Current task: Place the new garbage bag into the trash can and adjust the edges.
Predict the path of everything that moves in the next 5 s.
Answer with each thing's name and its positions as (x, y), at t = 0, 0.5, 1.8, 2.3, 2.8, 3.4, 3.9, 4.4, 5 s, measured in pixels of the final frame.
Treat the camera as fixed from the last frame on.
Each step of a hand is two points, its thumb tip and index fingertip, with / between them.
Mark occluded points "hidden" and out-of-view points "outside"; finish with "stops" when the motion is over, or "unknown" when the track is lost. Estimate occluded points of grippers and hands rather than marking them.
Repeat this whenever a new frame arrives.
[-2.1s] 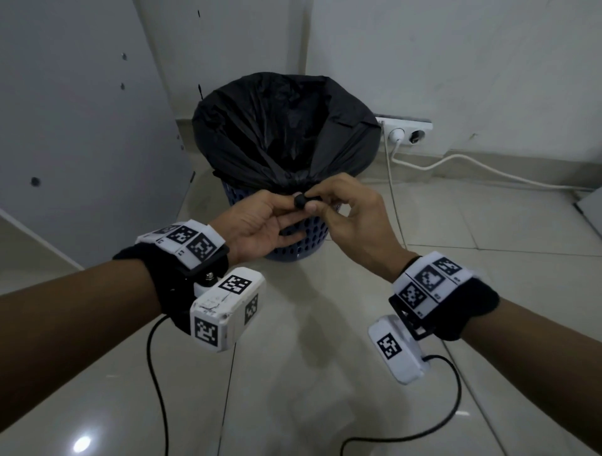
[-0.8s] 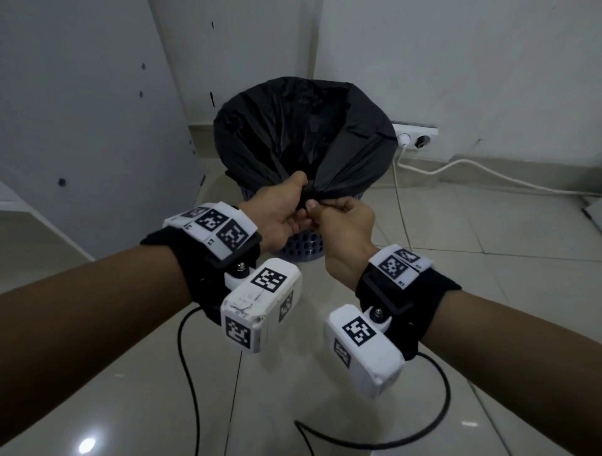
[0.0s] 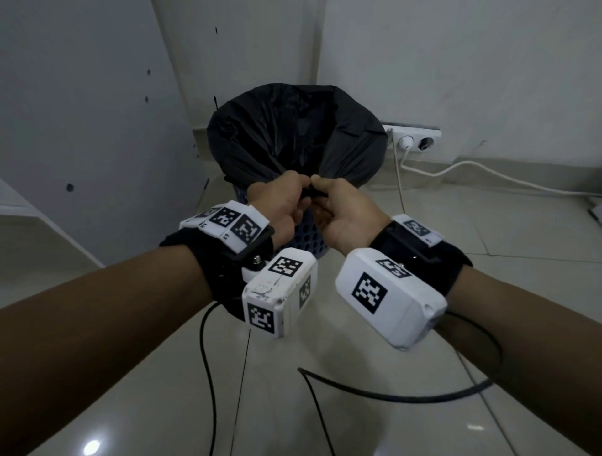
black garbage bag: (297, 137) (295, 133) (293, 134) (287, 132) (282, 123) (285, 123) (285, 122) (287, 126) (289, 125)
left hand: (305, 181)/(302, 185) (307, 170)/(305, 181) (289, 170)/(284, 177) (277, 160)/(280, 169) (254, 167)/(253, 165) (248, 168)/(245, 161) (259, 163)/(264, 158) (254, 161)/(260, 158) (253, 166)/(253, 155)
right hand: (309, 179)/(311, 188) (307, 175)/(305, 182) (295, 177)/(295, 182) (301, 172)/(296, 179) (284, 178)/(289, 166) (276, 175)/(275, 164) (279, 174)/(289, 175) (298, 172)/(302, 185) (308, 178)/(314, 163)

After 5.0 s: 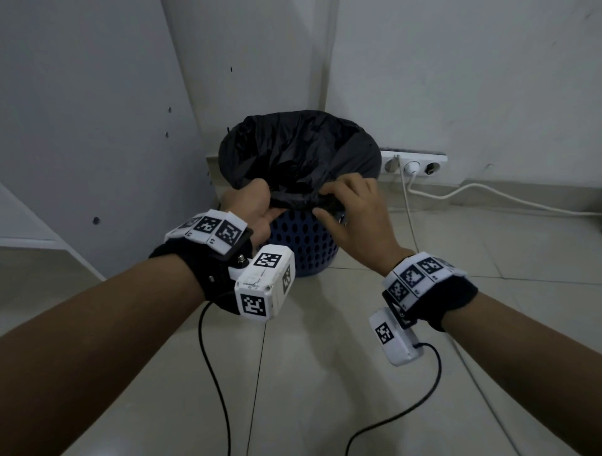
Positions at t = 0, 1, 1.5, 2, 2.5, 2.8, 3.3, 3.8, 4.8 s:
black garbage bag: (300, 158) (303, 159) (306, 158) (311, 158) (314, 158) (311, 155) (297, 161) (295, 163) (319, 159)
blue perforated trash can: (301, 238) (301, 238) (301, 238) (301, 238) (301, 238) (307, 224) (274, 224) (275, 231) (313, 229)
left hand: (266, 196)/(266, 185) (248, 179)/(257, 182) (260, 204)/(258, 191) (258, 193)/(263, 184) (268, 191)/(271, 180) (266, 182)/(264, 179) (260, 188)/(259, 189) (256, 186)/(259, 188) (296, 190)/(294, 196)
right hand: (319, 207)/(324, 193) (311, 205)/(323, 209) (314, 208)/(324, 208) (318, 214)/(315, 204) (324, 188)/(353, 187) (335, 185)/(328, 193) (310, 215)/(299, 215) (311, 192)/(312, 207) (350, 192)/(346, 198)

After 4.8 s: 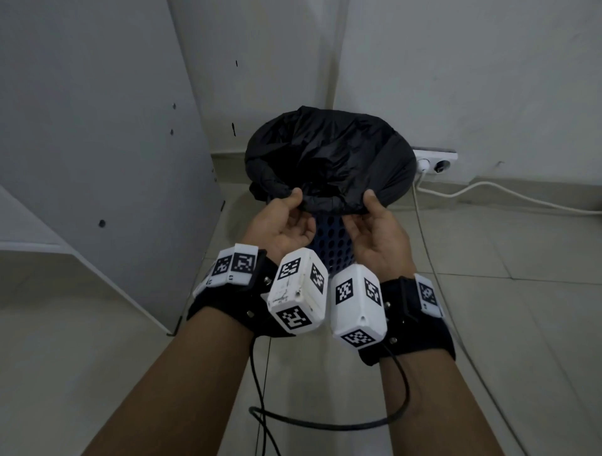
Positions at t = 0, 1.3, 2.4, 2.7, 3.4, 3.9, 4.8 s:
black garbage bag: (330, 159) (345, 160) (340, 162) (340, 162) (338, 165) (333, 165) (316, 160)
blue perforated trash can: (330, 237) (326, 238) (336, 238) (328, 236) (316, 228) (320, 258) (317, 242)
left hand: (307, 191)/(304, 197) (299, 203)/(299, 196) (297, 192)/(301, 186) (293, 188)/(297, 193) (292, 189)/(292, 190) (296, 177)/(304, 195) (296, 194)/(297, 194)
right hand: (362, 193)/(356, 199) (358, 197)/(360, 200) (356, 200)/(355, 208) (355, 201)/(354, 206) (347, 206)/(344, 214) (329, 220)/(328, 221) (351, 205)/(342, 215)

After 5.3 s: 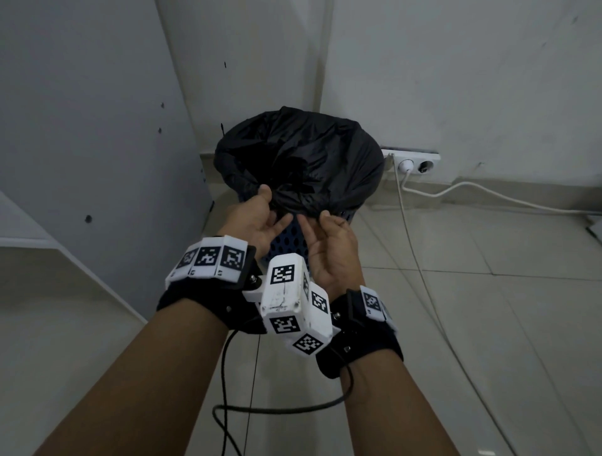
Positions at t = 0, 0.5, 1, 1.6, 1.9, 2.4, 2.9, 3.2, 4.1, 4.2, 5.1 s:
blue perforated trash can: (290, 239) (278, 241) (289, 238) (286, 240) (284, 238) (282, 238) (292, 235) (292, 235) (292, 239) stops
left hand: (270, 185)/(274, 192) (269, 188)/(275, 187) (257, 196)/(253, 188) (253, 191)/(252, 184) (252, 192)/(249, 185) (252, 181)/(251, 184) (268, 200)/(258, 189) (268, 200)/(260, 189) (262, 196)/(259, 190) (262, 196)/(259, 190) (264, 194)/(252, 192)
right hand: (318, 216)/(325, 218) (301, 218)/(301, 219) (315, 217)/(300, 194) (318, 219)/(313, 220) (310, 213)/(310, 215) (317, 208)/(313, 214) (313, 179)/(323, 214) (335, 187)/(331, 205) (324, 213)/(323, 203) (323, 214)/(323, 207) (333, 210)/(338, 200)

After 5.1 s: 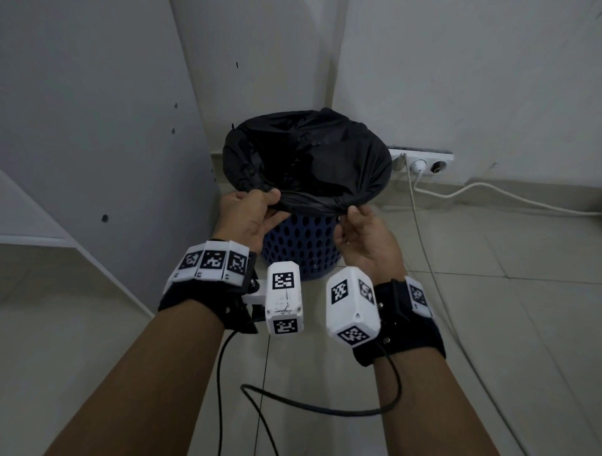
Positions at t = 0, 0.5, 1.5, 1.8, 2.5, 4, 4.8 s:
left hand: (276, 195)/(264, 193) (259, 188)/(261, 186) (282, 200)/(280, 192) (279, 196)/(276, 189) (262, 189)/(264, 197) (278, 195)/(266, 191) (268, 186)/(263, 195)
right hand: (346, 211)/(351, 201) (341, 197)/(334, 203) (337, 183)/(363, 203) (335, 192)/(339, 201) (325, 209)/(317, 216) (337, 198)/(335, 204) (323, 218)/(322, 216)

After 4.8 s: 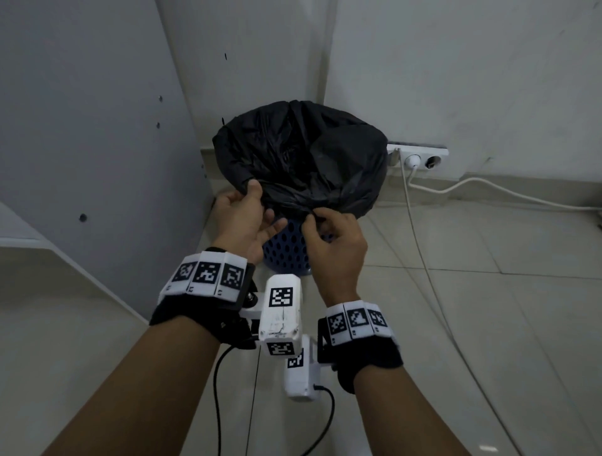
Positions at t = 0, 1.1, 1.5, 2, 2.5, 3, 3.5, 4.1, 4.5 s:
blue perforated trash can: (287, 244) (295, 238) (298, 238) (292, 242) (290, 246) (297, 241) (295, 244) (295, 248) (297, 249)
left hand: (256, 183)/(252, 192) (274, 192)/(252, 185) (269, 190)/(247, 182) (239, 185)/(239, 182) (244, 186)/(251, 185) (254, 192)/(248, 186) (250, 188)/(238, 185) (249, 191)/(246, 187) (249, 192)/(241, 187)
right hand: (313, 216)/(313, 213) (334, 208)/(334, 190) (361, 183)/(355, 186) (345, 198)/(342, 191) (340, 204)/(338, 195) (352, 190)/(348, 193) (351, 188)/(351, 196) (349, 195)/(344, 198) (355, 198)/(351, 198)

